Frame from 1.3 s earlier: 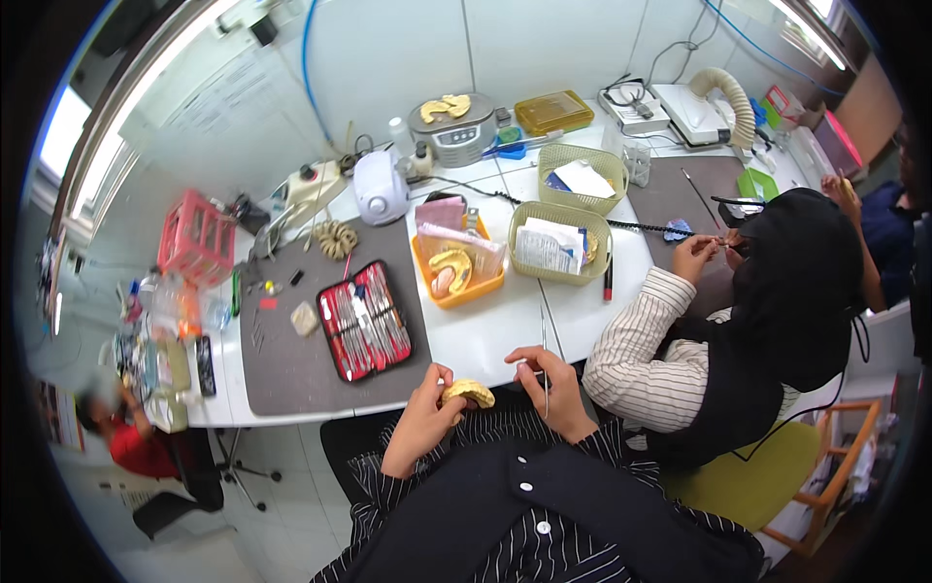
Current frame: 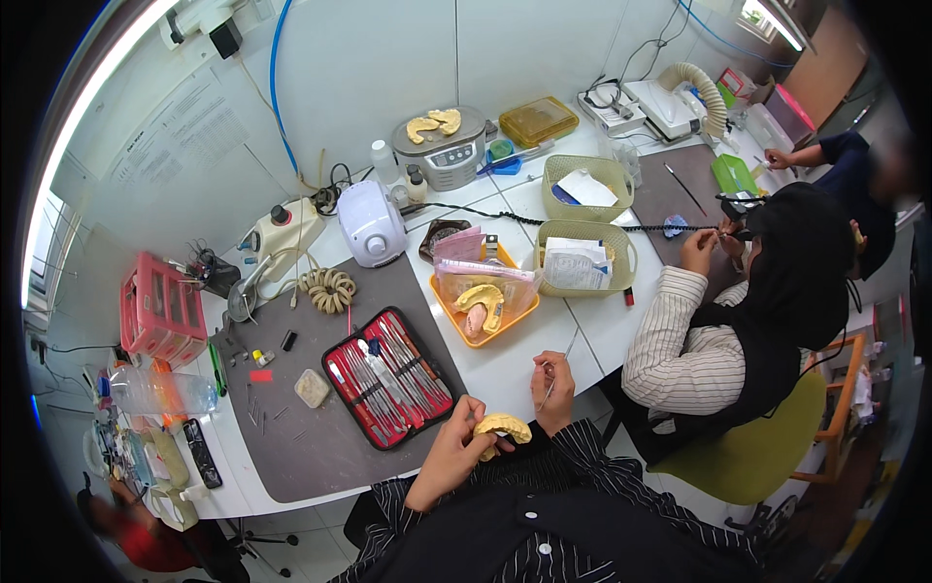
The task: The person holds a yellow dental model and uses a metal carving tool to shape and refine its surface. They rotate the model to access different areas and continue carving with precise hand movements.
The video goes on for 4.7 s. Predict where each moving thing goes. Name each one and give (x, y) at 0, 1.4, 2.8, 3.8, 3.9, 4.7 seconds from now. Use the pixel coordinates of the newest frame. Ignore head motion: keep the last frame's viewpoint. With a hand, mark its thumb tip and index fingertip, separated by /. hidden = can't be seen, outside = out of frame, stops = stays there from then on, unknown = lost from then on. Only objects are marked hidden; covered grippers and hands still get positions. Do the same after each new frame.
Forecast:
yellow horseshoe-shaped dental model: (502, 427) (340, 476) (330, 462) (318, 458) (317, 458) (357, 470)
thin metal carving tool: (550, 388) (524, 401) (517, 399) hidden hidden hidden
left hand: (493, 437)/(481, 422) (332, 478)/(346, 468) (321, 467)/(344, 453) (310, 454)/(335, 444) (310, 456)/(334, 447) (363, 465)/(383, 475)
right hand: (539, 367)/(539, 362) (505, 389)/(507, 383) (499, 393)/(498, 382) (491, 443)/(494, 435) (463, 439)/(462, 430) (461, 410)/(466, 410)

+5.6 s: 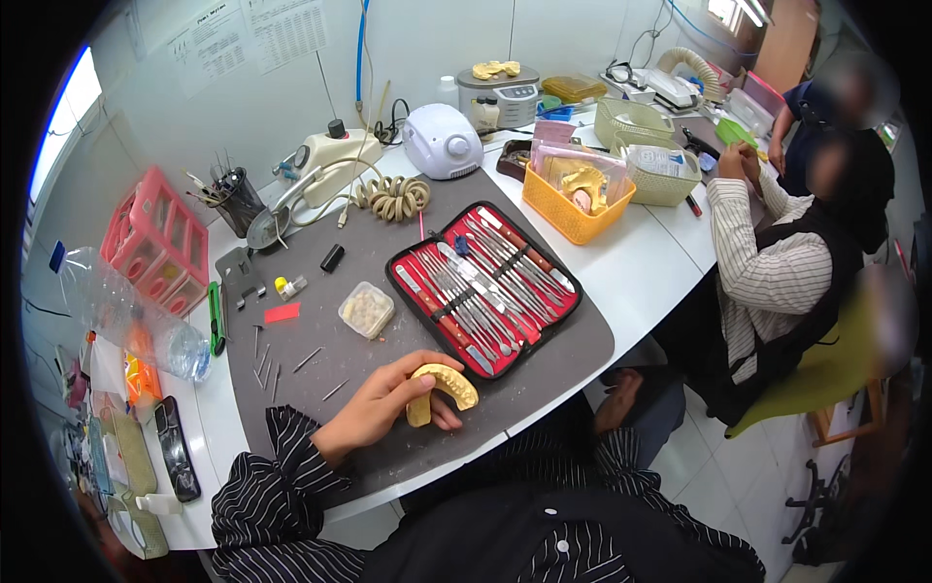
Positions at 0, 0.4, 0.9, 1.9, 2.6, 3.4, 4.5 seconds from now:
yellow horseshoe-shaped dental model: (441, 388) (438, 379) (433, 353) (455, 376) (466, 387) (459, 385) (470, 404)
thin metal carving tool: hidden (700, 378) (631, 371) (523, 325) (571, 344) (539, 361) (555, 376)
left hand: (438, 374)/(464, 367) (422, 368)/(451, 357) (428, 373)/(436, 331) (455, 417)/(440, 369) (457, 421)/(446, 369) (453, 424)/(442, 377) (454, 427)/(470, 386)
right hand: (630, 376)/(624, 370) (737, 372)/(705, 365) (763, 347)/(675, 307) (496, 383)/(481, 331) (562, 343)/(556, 329) (493, 387)/(483, 337) (495, 400)/(492, 368)

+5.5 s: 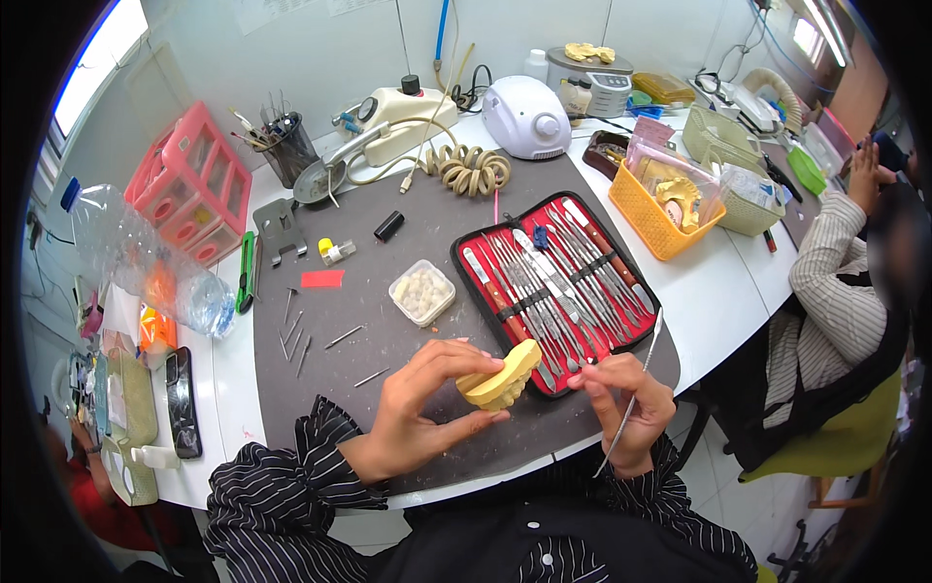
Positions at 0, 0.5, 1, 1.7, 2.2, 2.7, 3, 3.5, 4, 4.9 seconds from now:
yellow horseshoe-shaped dental model: (501, 377) (494, 363) (497, 386) (504, 393) (508, 388) (511, 389) (512, 389) (500, 362) (484, 367) (484, 375)
thin metal carving tool: (631, 396) (627, 377) (581, 392) (590, 401) (592, 398) (595, 398) (597, 398) (636, 383) (604, 399) (598, 407)
left hand: (499, 418)/(496, 364) (497, 405)/(486, 350) (504, 420)/(504, 362) (504, 421)/(506, 369) (497, 419)/(501, 368) (498, 419)/(508, 367) (495, 417)/(507, 367) (486, 385)/(494, 349) (493, 396)/(482, 349) (489, 400)/(488, 359)
right hand: (597, 381)/(592, 372) (664, 381)/(610, 355) (523, 398)/(527, 358) (520, 408)/(536, 363) (521, 406)/(542, 358) (522, 407)/(544, 360) (522, 406)/(545, 360) (703, 384)/(617, 336) (574, 395)/(587, 380) (555, 404)/(562, 392)

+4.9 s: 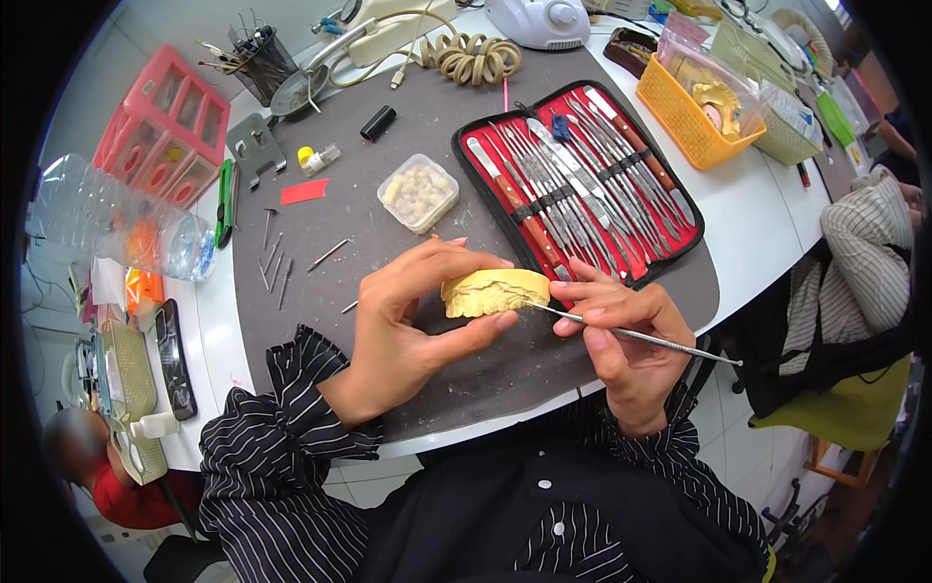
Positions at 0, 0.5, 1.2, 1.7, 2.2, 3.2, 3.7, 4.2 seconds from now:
yellow horseshoe-shaped dental model: (495, 291) (495, 295) (490, 297) (494, 298) (501, 306) (523, 316) (526, 315) (530, 311)
thin metal carving tool: (636, 335) (636, 325) (618, 326) (632, 325) (630, 324) (608, 339) (617, 341) (622, 339)
left hand: (501, 323)/(499, 272) (503, 327)/(500, 278) (502, 326)/(496, 282) (506, 326)/(500, 277) (507, 333)/(504, 289) (466, 281)/(523, 283) (484, 309)/(526, 281) (517, 413)/(523, 266)
right hand: (583, 329)/(593, 315) (585, 323)/(593, 312) (577, 323)/(582, 313) (587, 325)/(593, 313) (595, 324)/(597, 306) (539, 323)/(566, 269) (544, 326)/(575, 287) (546, 328)/(580, 289)

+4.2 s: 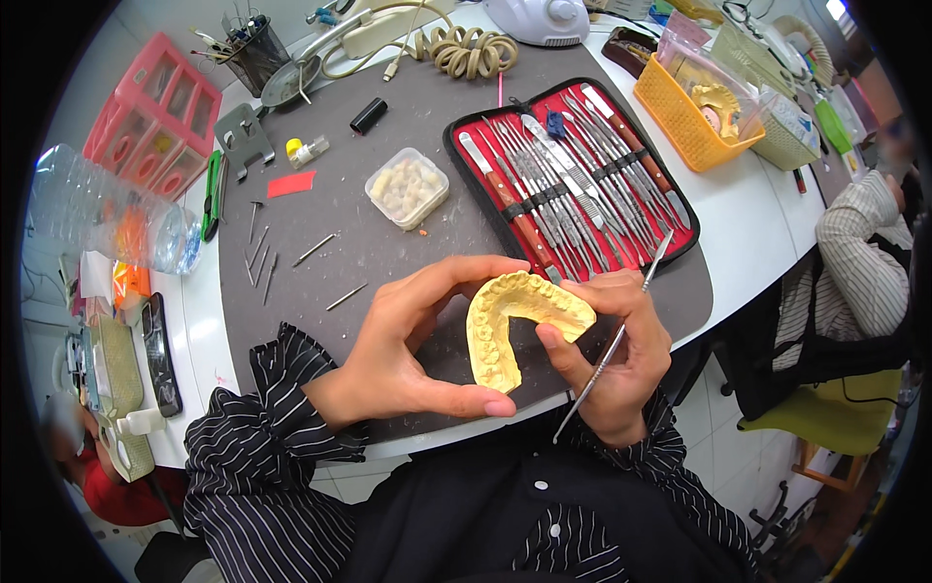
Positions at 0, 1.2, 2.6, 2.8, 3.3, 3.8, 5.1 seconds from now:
yellow horseshoe-shaped dental model: (520, 312) (602, 284) (532, 333) (524, 330) (524, 331) (527, 329) (760, 195)
thin metal carving tool: (615, 343) (657, 335) (591, 351) (591, 355) (589, 354) (595, 352) (753, 235)
left hand: (506, 416)/(515, 265) (509, 364)/(530, 267) (519, 404)/(497, 317) (510, 396)/(493, 312) (515, 401)/(492, 315) (511, 392)/(494, 311) outside
right hand: (536, 330)/(572, 290) (594, 295)/(634, 242) (519, 346)/(547, 304) (519, 348)/(547, 308) (516, 348)/(544, 305) (525, 336)/(552, 291) (745, 211)/(755, 208)

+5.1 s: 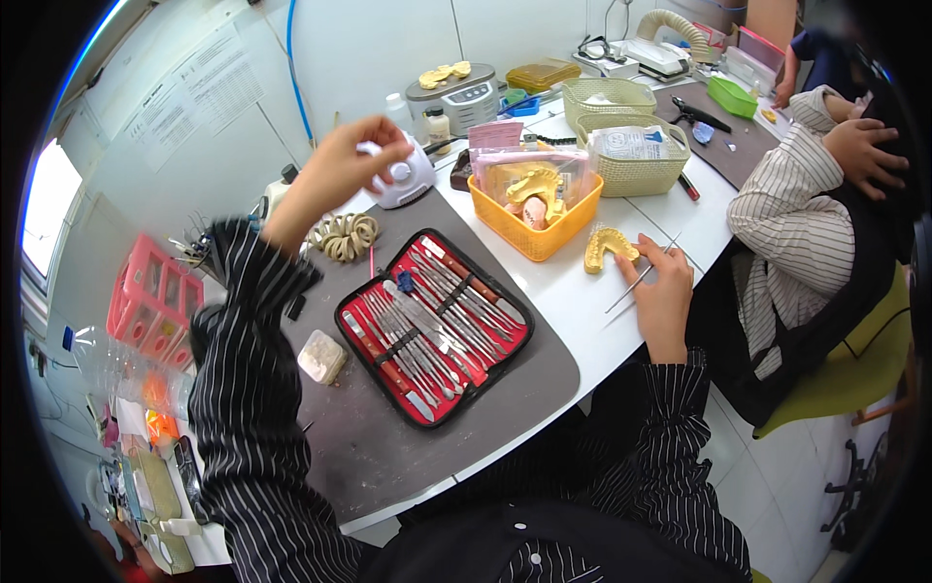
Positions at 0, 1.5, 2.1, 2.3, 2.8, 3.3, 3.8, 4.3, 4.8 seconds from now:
thin metal carving tool: (642, 275) (646, 297) (645, 290) (652, 289) (666, 288) (600, 292) (559, 306) (556, 272) (592, 285)
pale yellow dental cast: (434, 77) (409, 68) (452, 60) (459, 82) (358, 228) (360, 265) (346, 287) (280, 365) (344, 377)
left hand: (413, 150)/(401, 151) (394, 68)/(388, 70) (439, 68)/(431, 35) (449, 101)/(426, 52) (352, 214)/(311, 170) (357, 263)/(328, 225) (354, 293)/(331, 261) (279, 362)/(264, 341) (358, 387)/(352, 354)
right hand: (623, 260)/(638, 248) (633, 268)/(638, 249) (628, 256)/(636, 246) (633, 256)/(643, 247) (650, 222)/(654, 198) (589, 273)/(596, 264) (556, 289)/(544, 284) (552, 272)/(535, 270) (595, 247)/(561, 218)

